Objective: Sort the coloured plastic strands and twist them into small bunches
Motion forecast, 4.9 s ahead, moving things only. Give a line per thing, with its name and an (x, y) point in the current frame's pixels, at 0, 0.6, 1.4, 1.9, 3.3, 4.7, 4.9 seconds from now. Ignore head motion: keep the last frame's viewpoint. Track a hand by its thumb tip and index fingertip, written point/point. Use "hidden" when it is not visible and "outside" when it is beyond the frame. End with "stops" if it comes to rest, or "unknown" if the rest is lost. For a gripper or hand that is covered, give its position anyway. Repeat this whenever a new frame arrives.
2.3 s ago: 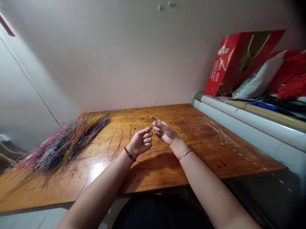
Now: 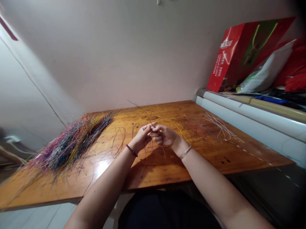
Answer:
small bunch of dark reddish plastic strands: (152, 126) (149, 128) (146, 126) (141, 125) (133, 125) (146, 124) (147, 125)
left hand: (151, 126)/(157, 124) (151, 126)/(151, 131) (145, 120)/(144, 124) unknown
right hand: (153, 132)/(155, 131) (151, 136)/(156, 133) (150, 126)/(152, 132) (155, 124)/(153, 133) (187, 106)/(178, 112) (148, 127)/(147, 128) (148, 128)/(147, 132)

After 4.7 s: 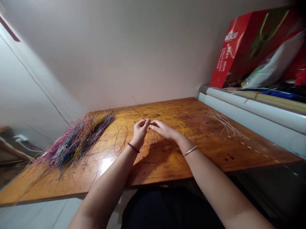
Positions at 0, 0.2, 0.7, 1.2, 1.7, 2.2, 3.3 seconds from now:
small bunch of dark reddish plastic strands: (147, 122) (148, 122) (158, 114) (155, 116) (153, 117) (150, 121) (149, 122)
left hand: (151, 120)/(150, 124) (151, 119)/(150, 125) (146, 117)/(148, 118) (141, 117)/(147, 117) (150, 119)/(152, 118) (152, 121)/(153, 121) (148, 118)/(149, 121)
right hand: (150, 125)/(149, 125) (150, 126)/(149, 130) (161, 111)/(163, 121) (157, 115)/(157, 122) (154, 119)/(157, 123) (152, 125)/(155, 126) (152, 124)/(153, 127)

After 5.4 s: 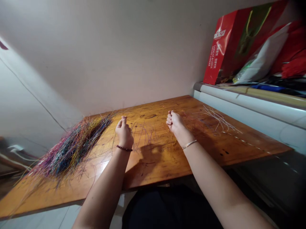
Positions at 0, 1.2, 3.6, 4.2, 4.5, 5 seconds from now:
small bunch of dark reddish plastic strands: (171, 121) (145, 125) stops
right hand: (170, 112)/(168, 113) (145, 124)/(151, 131) stops

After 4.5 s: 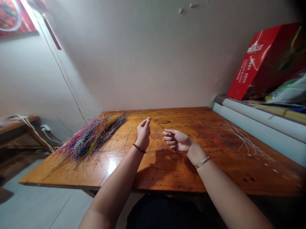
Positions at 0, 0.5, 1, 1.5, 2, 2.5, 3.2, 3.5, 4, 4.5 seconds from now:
small bunch of dark reddish plastic strands: (164, 129) (161, 129) (161, 128) (164, 130) (180, 130) (183, 132) (180, 133) (178, 128) (176, 125) (182, 127)
left hand: (151, 118)/(151, 120) (157, 120)/(157, 122) (153, 119)/(154, 120) (163, 124)/(162, 125) (170, 127)/(170, 131) (178, 135)/(181, 143) (177, 135)/(177, 139) (173, 132)/(174, 137) (171, 131)/(171, 135) (176, 134)/(173, 139)
right hand: (164, 130)/(171, 136) (164, 130)/(170, 136) (164, 129)/(170, 135) (165, 130)/(170, 135) (179, 118)/(185, 126) (185, 116)/(190, 126) (186, 112)/(186, 123) (183, 114)/(181, 121) (171, 122)/(170, 124) (186, 115)/(185, 116)

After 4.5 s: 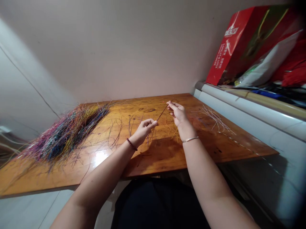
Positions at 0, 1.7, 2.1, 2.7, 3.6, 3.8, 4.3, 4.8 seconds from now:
small bunch of dark reddish plastic strands: (162, 114) (187, 118) stops
thin reddish plastic strand: hidden (152, 123) (152, 123) (152, 122) (155, 131) (160, 132) (156, 116) (153, 120)
left hand: (158, 122)/(156, 127) (151, 119)/(156, 123) (151, 119)/(156, 123) (151, 120)/(156, 122) (145, 114)/(145, 108) (141, 112)/(133, 108) (154, 120)/(156, 123) (155, 121)/(153, 123)
right hand: (168, 102)/(167, 104) (186, 117)/(192, 117) unknown

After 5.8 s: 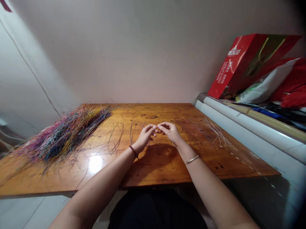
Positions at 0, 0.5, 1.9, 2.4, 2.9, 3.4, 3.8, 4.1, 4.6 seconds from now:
thin reddish plastic strand: (157, 127) (154, 129) (160, 126) (156, 128) (160, 125) (198, 121) (198, 128) (190, 131) (187, 132)
left hand: (157, 128)/(157, 129) (154, 125)/(153, 129) (161, 130)/(161, 130) (156, 125)/(156, 126) (140, 120)/(140, 122) (147, 122)/(147, 125) (147, 122)/(147, 125) (145, 122)/(146, 125) (144, 122)/(145, 124)
right hand: (158, 125)/(158, 127) (156, 130)/(154, 132) (161, 123)/(159, 123) (155, 131)/(155, 131) (159, 125)/(159, 126) (197, 121)/(198, 122) (197, 128)/(199, 129) (190, 131)/(192, 133) (188, 132)/(190, 133)

